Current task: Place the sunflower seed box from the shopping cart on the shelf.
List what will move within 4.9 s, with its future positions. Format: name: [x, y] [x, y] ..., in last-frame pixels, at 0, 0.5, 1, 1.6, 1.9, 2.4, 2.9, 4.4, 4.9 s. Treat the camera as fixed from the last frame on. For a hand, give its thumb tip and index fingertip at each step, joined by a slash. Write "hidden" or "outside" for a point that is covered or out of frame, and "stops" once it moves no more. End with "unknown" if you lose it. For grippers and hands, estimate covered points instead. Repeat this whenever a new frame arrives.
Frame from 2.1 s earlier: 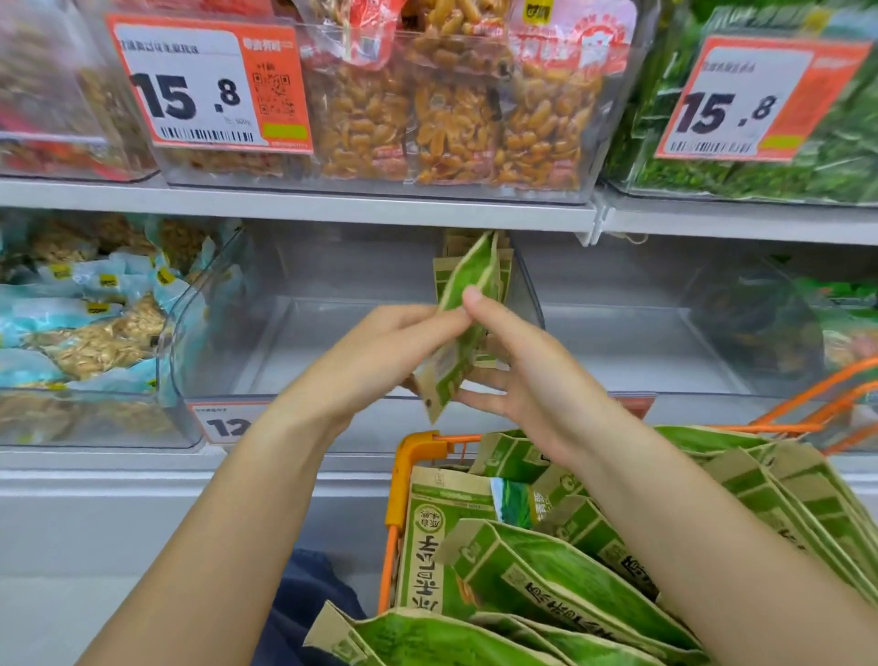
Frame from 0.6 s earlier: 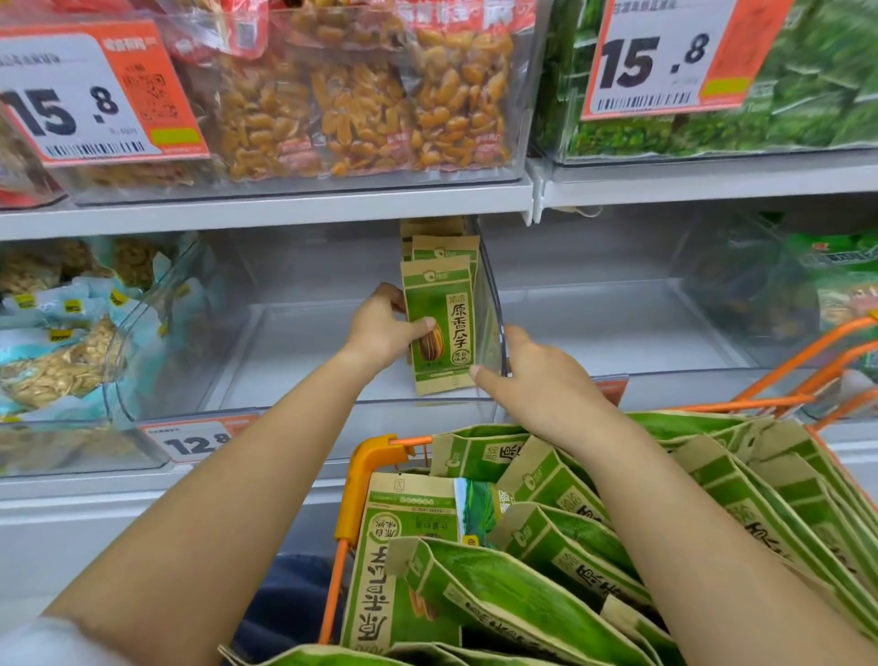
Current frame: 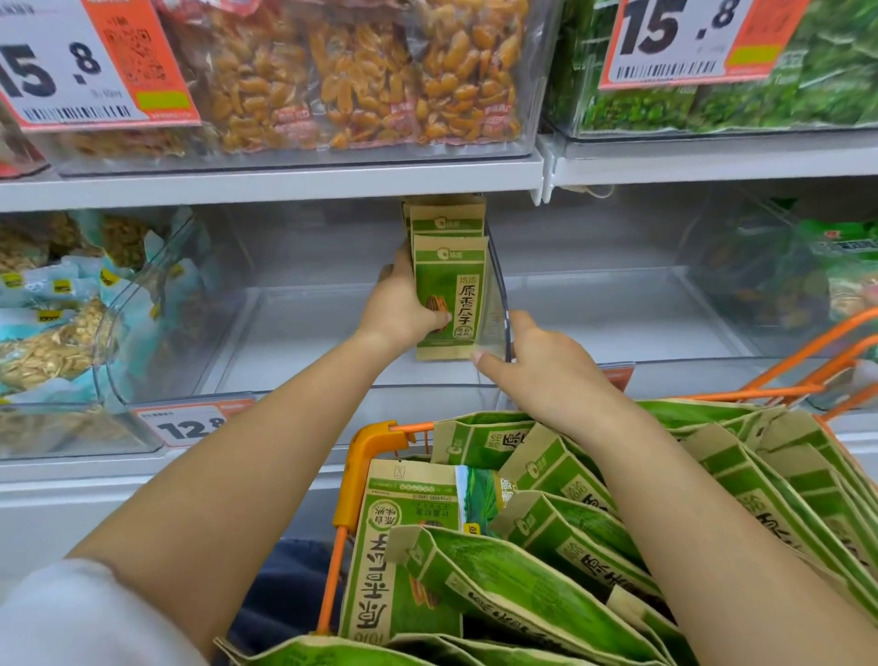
green sunflower seed packet: [450, 298] [444, 303] [434, 343] [434, 343] [434, 343] hidden hidden hidden hidden
green sunflower seed packet: [483, 439] [483, 439] [478, 440] [486, 433] [485, 340] [417, 322] [440, 344] [442, 313] [442, 347]
left hand: [450, 317]/[418, 247] [440, 310]/[381, 256] [416, 328]/[426, 315] [414, 318]/[442, 332] [408, 291]/[452, 315] [394, 281]/[415, 296] [438, 342]/[412, 329] [456, 315]/[426, 264] [441, 323]/[408, 283]
right hand: [472, 343]/[492, 317] [486, 280]/[483, 259] [446, 411]/[453, 402] [441, 422]/[457, 412] [504, 233]/[534, 251] [476, 294]/[504, 259] [479, 319]/[504, 278] [477, 326]/[499, 279] [505, 285]/[509, 253]

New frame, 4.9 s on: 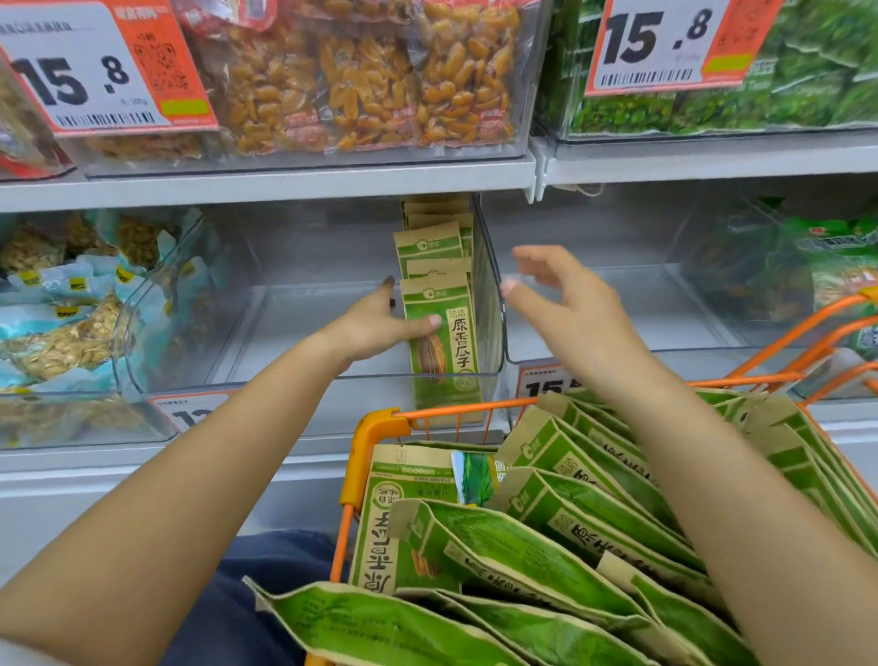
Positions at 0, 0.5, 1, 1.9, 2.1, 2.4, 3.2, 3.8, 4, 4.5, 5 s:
green sunflower seed packet: [442, 341] [420, 280] [420, 280] [420, 280] [420, 280] hidden hidden hidden hidden hidden hidden
green sunflower seed packet: [560, 463] [567, 450] [460, 344] [450, 343] [452, 341] [446, 284] [446, 284] [446, 284] [446, 284] hidden hidden
green sunflower seed packet: [573, 522] [573, 522] [573, 522] [573, 522] [573, 522] [575, 475] [427, 294] [450, 350] [443, 308] stops
green sunflower seed packet: [503, 559] [503, 559] [503, 559] [503, 559] [503, 559] [503, 559] [503, 559] [503, 559] [455, 538] [484, 384] [448, 314]
left hand: [441, 317]/[409, 279] [391, 311]/[397, 285] [442, 305]/[448, 320] [439, 329]/[413, 319] [422, 292]/[397, 265] [418, 293]/[433, 292] [414, 294]/[409, 274] [443, 337]/[426, 302] [383, 287]/[371, 258] [452, 332]/[466, 359] [441, 320]/[436, 291]
right hand: [501, 278]/[505, 248] [512, 383]/[544, 401] [555, 217]/[518, 256] [515, 306]/[497, 300] [506, 451]/[529, 434] [516, 373]/[558, 404] [537, 282]/[510, 322] [438, 343]/[466, 367] [385, 574]/[470, 531] [489, 278]/[475, 325] [493, 317]/[499, 326]

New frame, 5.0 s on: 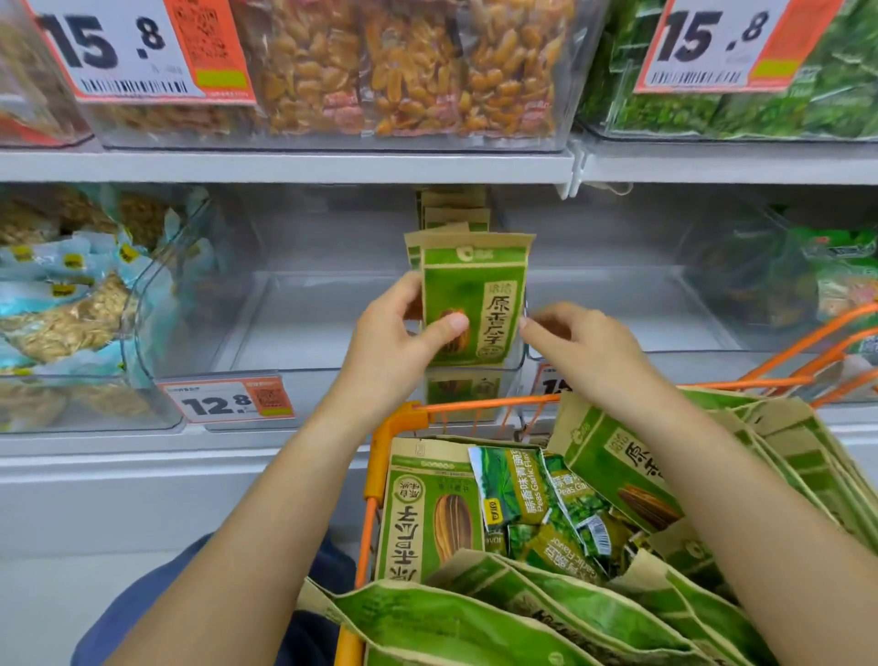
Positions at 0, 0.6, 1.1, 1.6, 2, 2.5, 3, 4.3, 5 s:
green sunflower seed packet: [471, 309] [474, 352] [474, 359] [477, 356] [475, 356] [475, 357] [470, 334] hidden hidden
green sunflower seed packet: [446, 628] [446, 628] [446, 628] [446, 628] [446, 628] [446, 628] [446, 628] [445, 351] [455, 348]
left hand: [468, 314]/[465, 285] [473, 328]/[445, 322] [443, 233]/[469, 266] [432, 238]/[425, 243] [456, 285]/[449, 261] [449, 253]/[444, 252] [468, 329]/[446, 296] [434, 322]/[461, 344] [451, 328]/[424, 295]
right hand: [518, 313]/[519, 323] [495, 326]/[499, 283] [496, 351]/[501, 324] [500, 351]/[511, 336] [495, 359]/[492, 319] [495, 347]/[491, 318] [500, 337]/[510, 276] [490, 292]/[466, 294] [452, 344]/[429, 320]

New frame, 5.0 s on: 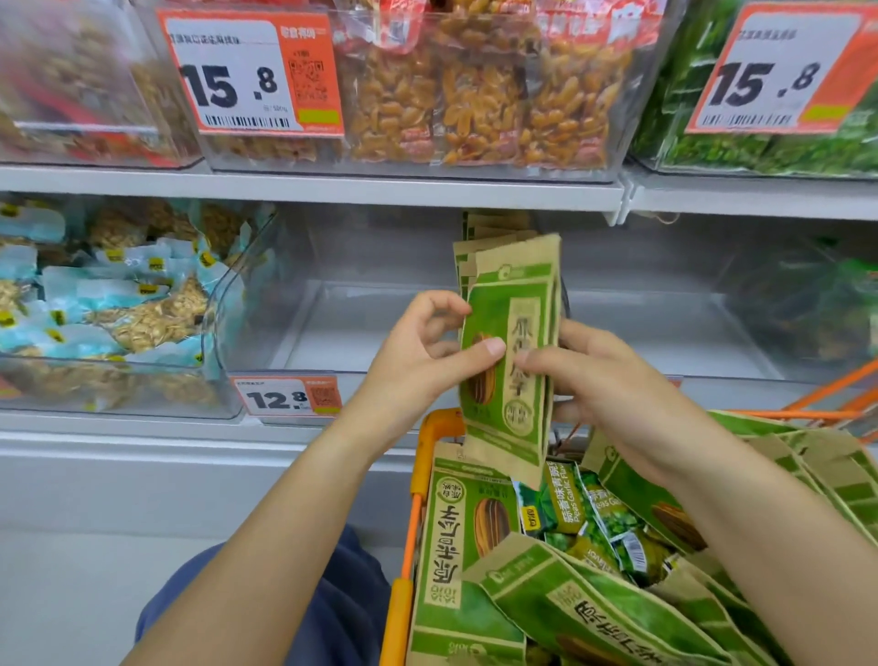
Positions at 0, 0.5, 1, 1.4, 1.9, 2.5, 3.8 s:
green sunflower seed packet: [510, 357] [503, 314] [515, 333] [508, 367] [516, 367] [514, 364] hidden
green sunflower seed packet: [648, 494] [648, 494] [648, 494] [648, 494] [648, 494] [648, 494] [543, 406]
left hand: [503, 340]/[476, 308] [492, 315]/[476, 282] [489, 324]/[482, 297] [488, 360]/[474, 338] [471, 245]/[518, 281] [446, 269]/[442, 270] [544, 365]/[546, 351]
right hand: [504, 354]/[482, 331] [535, 313]/[532, 285] [548, 300]/[558, 312] [538, 337]/[544, 327] [531, 344]/[559, 357] [536, 339]/[547, 336] [585, 287]/[591, 301]

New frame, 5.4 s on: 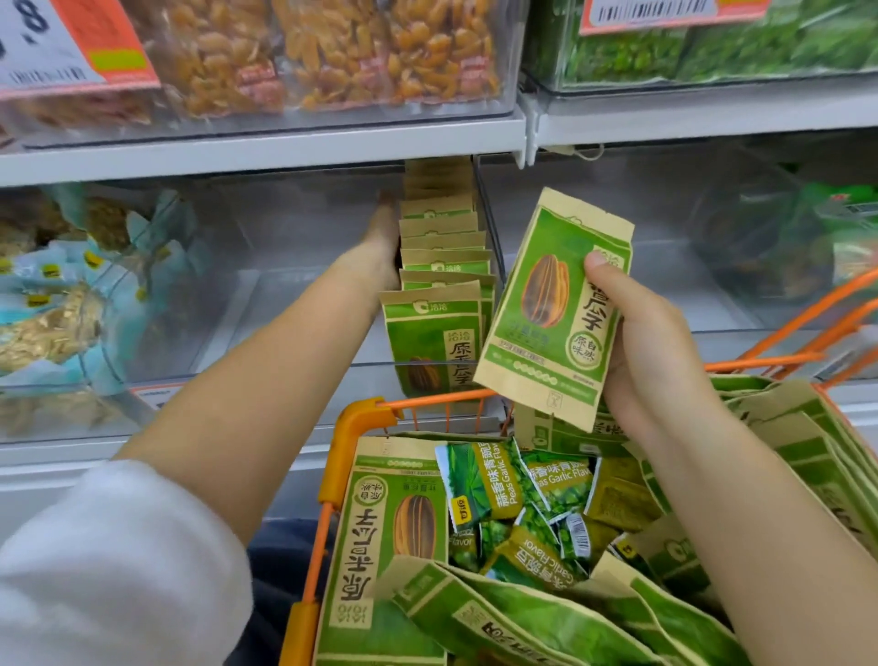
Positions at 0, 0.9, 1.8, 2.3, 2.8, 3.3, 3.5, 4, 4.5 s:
green sunflower seed packet: [556, 309] [566, 294] [495, 323] [321, 270] [378, 214] [368, 216] stops
green sunflower seed packet: [501, 621] [501, 621] [501, 621] [501, 621] [501, 621] [501, 621] [501, 621] [466, 480] [323, 261]
left hand: [399, 196]/[441, 233] [421, 217]/[425, 256] [340, 241]/[360, 261] [303, 233]/[306, 231] [357, 217]/[348, 203] [338, 235]/[334, 208] [393, 389]/[409, 377] [336, 374]/[423, 378] [289, 232]/[298, 266]
right hand: [581, 261]/[553, 267] [588, 255]/[566, 259] [489, 266]/[476, 282] [476, 241]/[492, 238] [483, 245]/[493, 228] [482, 204]/[479, 201] [366, 409]/[426, 406] [452, 392]/[452, 414] [479, 241]/[495, 206]

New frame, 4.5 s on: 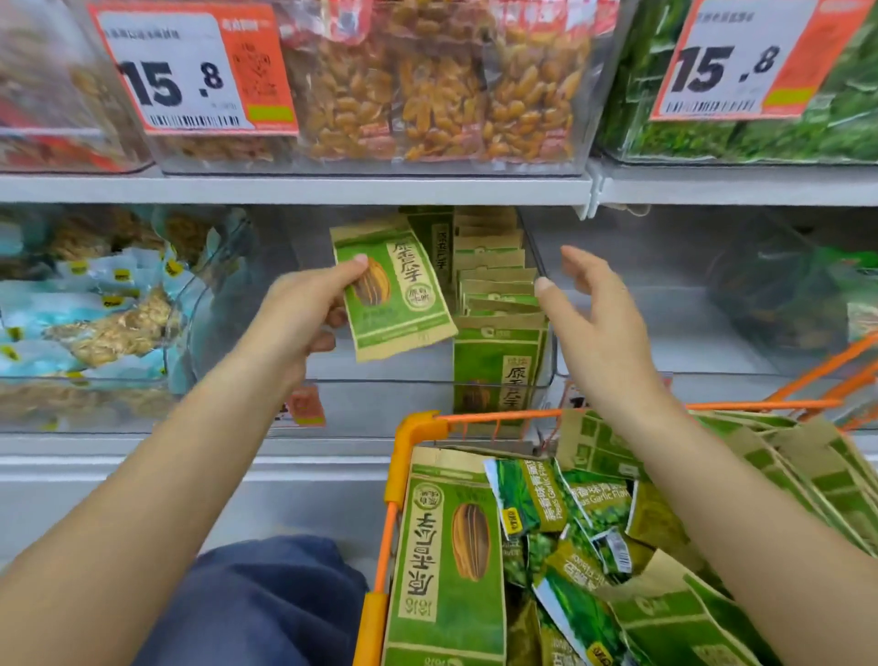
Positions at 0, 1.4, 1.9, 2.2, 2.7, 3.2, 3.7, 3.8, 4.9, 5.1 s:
green sunflower seed packet: [391, 286] [416, 356] [416, 356] [416, 356] [416, 356] [420, 319] [424, 294] [423, 290] [424, 217] [426, 218]
green sunflower seed packet: [679, 621] [679, 621] [577, 627] [546, 482] [355, 302] [415, 328] [421, 352] [420, 353] [425, 265] [426, 264]
left hand: [368, 259]/[371, 289] [455, 369]/[475, 371] [494, 433]/[516, 440] [447, 355]/[517, 412] [341, 287]/[356, 295] [406, 316]/[394, 321] [423, 353]/[420, 345] [419, 353]/[418, 348] [418, 247]/[392, 236] [411, 232]/[374, 208]
right hand: [542, 279]/[554, 249] [510, 492]/[517, 477] [529, 604]/[563, 617] [554, 411]/[552, 457] [532, 316]/[554, 282] [519, 352]/[547, 289] stops

